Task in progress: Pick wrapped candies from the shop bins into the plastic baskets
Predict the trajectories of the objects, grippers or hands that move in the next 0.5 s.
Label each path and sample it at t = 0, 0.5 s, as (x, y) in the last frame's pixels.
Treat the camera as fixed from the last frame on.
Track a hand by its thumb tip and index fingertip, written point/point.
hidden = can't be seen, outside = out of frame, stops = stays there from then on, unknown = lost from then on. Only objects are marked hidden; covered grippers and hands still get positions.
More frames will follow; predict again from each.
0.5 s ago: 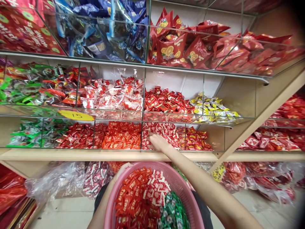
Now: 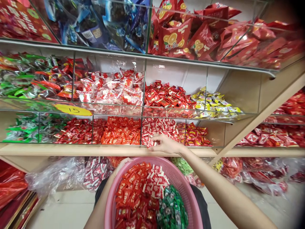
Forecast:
handful of red-and-white wrapped candies: (154, 142) (161, 170)
right hand: (150, 149)/(154, 150) (162, 173)/(161, 172)

